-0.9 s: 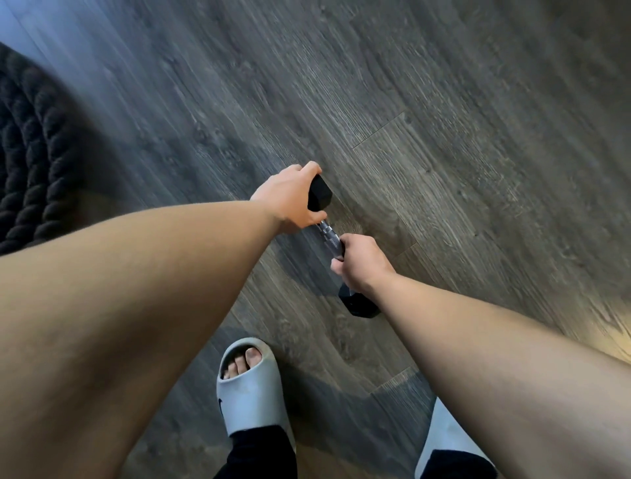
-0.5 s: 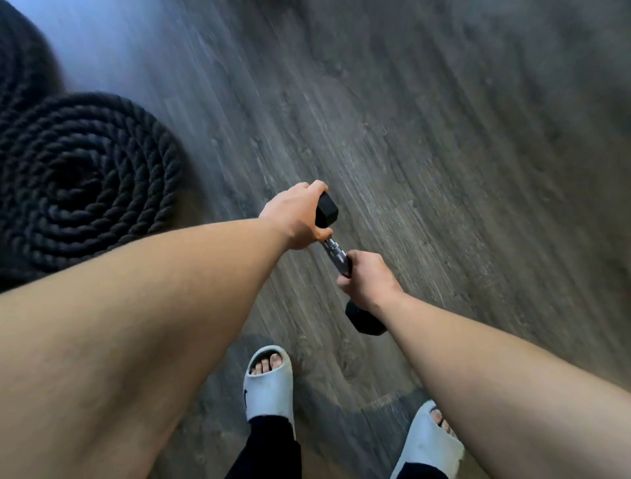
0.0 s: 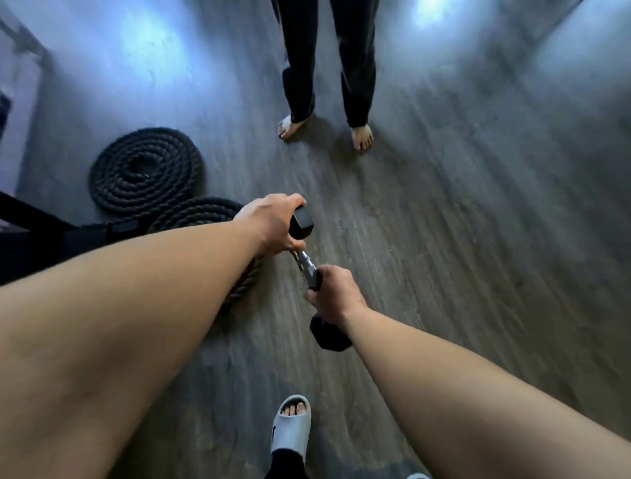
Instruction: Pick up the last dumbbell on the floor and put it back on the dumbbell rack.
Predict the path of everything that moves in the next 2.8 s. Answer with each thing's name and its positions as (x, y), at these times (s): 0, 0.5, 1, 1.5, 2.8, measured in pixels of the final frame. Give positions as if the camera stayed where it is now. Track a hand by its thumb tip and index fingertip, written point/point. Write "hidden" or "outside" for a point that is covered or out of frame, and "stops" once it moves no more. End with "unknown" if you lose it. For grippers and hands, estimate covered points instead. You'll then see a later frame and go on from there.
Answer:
black hex dumbbell with chrome handle: (313, 278) (37, 345) hidden hidden outside
left hand: (303, 245)/(299, 204) outside unknown
right hand: (307, 292)/(315, 290) (68, 376)/(72, 385) unknown

